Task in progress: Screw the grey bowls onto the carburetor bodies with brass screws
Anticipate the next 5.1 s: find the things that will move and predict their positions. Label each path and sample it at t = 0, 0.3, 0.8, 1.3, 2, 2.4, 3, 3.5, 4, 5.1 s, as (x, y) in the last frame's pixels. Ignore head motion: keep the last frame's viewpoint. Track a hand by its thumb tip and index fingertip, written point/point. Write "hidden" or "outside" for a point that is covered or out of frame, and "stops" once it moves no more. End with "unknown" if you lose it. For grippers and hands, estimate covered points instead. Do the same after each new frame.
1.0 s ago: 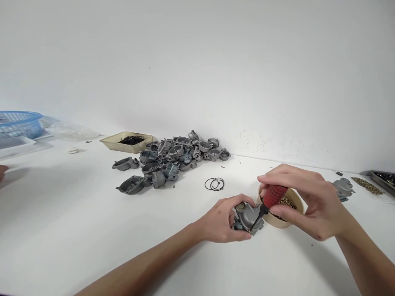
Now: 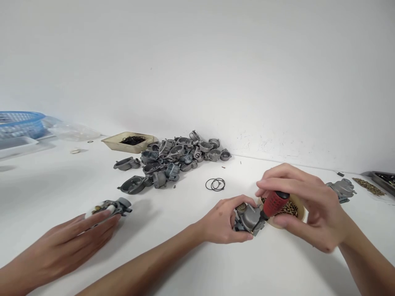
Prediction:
red-handled screwdriver: (268, 210) (268, 209) (268, 206) (270, 209) (269, 208) (271, 207) (268, 209) (269, 209) (269, 212) (264, 198)
carburetor with grey bowl fitted: (249, 219) (249, 219) (249, 218) (249, 219) (249, 219) (249, 219) (249, 219) (249, 219) (249, 218) (245, 211)
left hand: (251, 240)/(255, 208) (251, 239)/(255, 207) (251, 239)/(255, 207) (252, 239)/(256, 206) (251, 239)/(255, 206) (251, 238)/(255, 208) (252, 239)/(255, 208) (252, 239)/(255, 208) (252, 239)/(255, 206) (250, 229)/(250, 201)
right hand: (273, 209)/(256, 186) (272, 208)/(255, 190) (273, 208)/(260, 192) (277, 208)/(256, 191) (277, 209)/(259, 192) (270, 213)/(261, 192) (274, 212)/(258, 192) (272, 210)/(255, 199) (276, 213)/(261, 206) (261, 200)/(261, 183)

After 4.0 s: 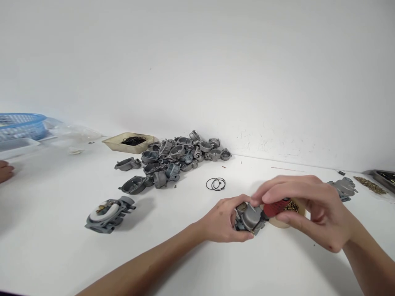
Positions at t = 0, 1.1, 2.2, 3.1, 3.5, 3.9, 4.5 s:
red-handled screwdriver: (269, 211) (264, 198) (274, 185) (271, 186) (271, 187) (276, 185) (273, 188)
carburetor with grey bowl fitted: (249, 218) (246, 211) stops
left hand: (253, 239)/(256, 205) (251, 229)/(250, 201) (232, 218)/(251, 209) (237, 218)/(253, 210) (246, 213)/(254, 209) (250, 222)/(253, 211) (249, 222)/(254, 213)
right hand: (277, 212)/(261, 206) (261, 199)/(261, 182) (273, 181)/(272, 160) (269, 182)/(266, 162) (269, 186)/(265, 166) (275, 182)/(272, 162) (271, 184)/(267, 166)

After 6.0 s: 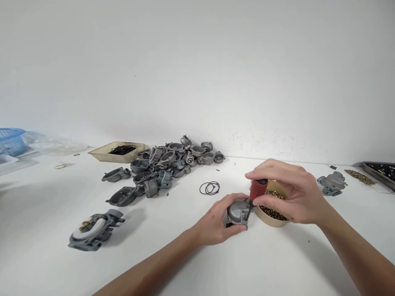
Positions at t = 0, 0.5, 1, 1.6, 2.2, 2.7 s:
red-handled screwdriver: (256, 196) (257, 195) (258, 193) (258, 190) (256, 187) (280, 180)
left hand: (247, 228)/(247, 199) (247, 228)/(247, 200) (247, 228)/(248, 200) (249, 225)/(247, 199) (244, 217)/(243, 196) (243, 224)/(245, 199)
right hand: (256, 196)/(243, 181) (258, 192)/(245, 171) (259, 195)/(243, 176) (258, 191)/(246, 176) (255, 176)/(253, 169) (291, 186)/(292, 182)

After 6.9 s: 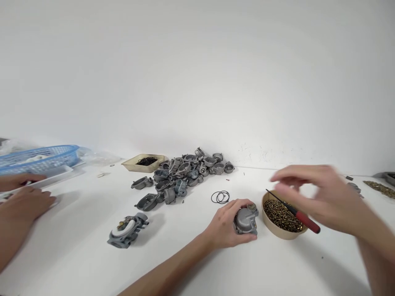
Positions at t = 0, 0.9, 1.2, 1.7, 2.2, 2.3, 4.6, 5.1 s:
carburetor with grey bowl fitted: (246, 220) (241, 217) (243, 219) (335, 155) outside (392, 203) outside outside
left hand: (257, 237)/(252, 205) (246, 232)/(244, 201) (247, 236)/(246, 203) (237, 208)/(241, 196) (241, 210)/(244, 213) (241, 211)/(243, 212) (236, 219)/(242, 221) (215, 209)/(223, 207)
right hand: (269, 185)/(266, 183) (241, 235)/(241, 209) (243, 239)/(234, 211) (308, 158)/(316, 140) (366, 184)/(375, 182) (365, 186)/(373, 184) unknown

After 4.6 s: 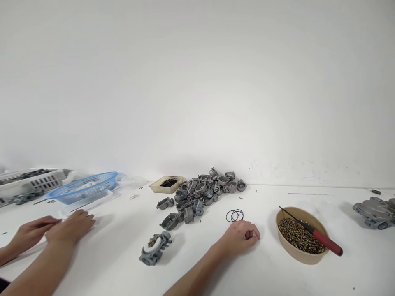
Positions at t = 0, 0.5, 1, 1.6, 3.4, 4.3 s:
carburetor body with white float: (155, 247) (155, 247) (155, 247) (257, 225) (261, 235) (261, 236)
left hand: (253, 238)/(259, 241) (231, 226)/(238, 224) (162, 238)/(155, 235) (260, 235)/(261, 217) (269, 252)/(265, 226) (188, 219)/(193, 206)

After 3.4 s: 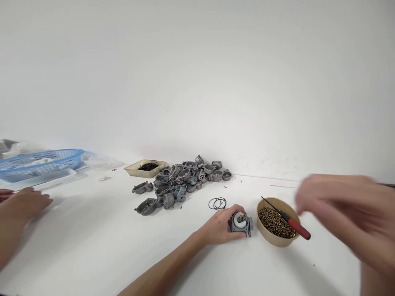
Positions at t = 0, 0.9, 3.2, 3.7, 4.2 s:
grey metal bowl: (169, 200) (168, 198) (227, 200) stops
left hand: (246, 239)/(246, 215) (166, 206)/(174, 193) (231, 207)/(226, 195) (233, 207)/(227, 195) (234, 210)/(229, 196)
right hand: (284, 201)/(286, 218) (258, 201)/(254, 198) unknown

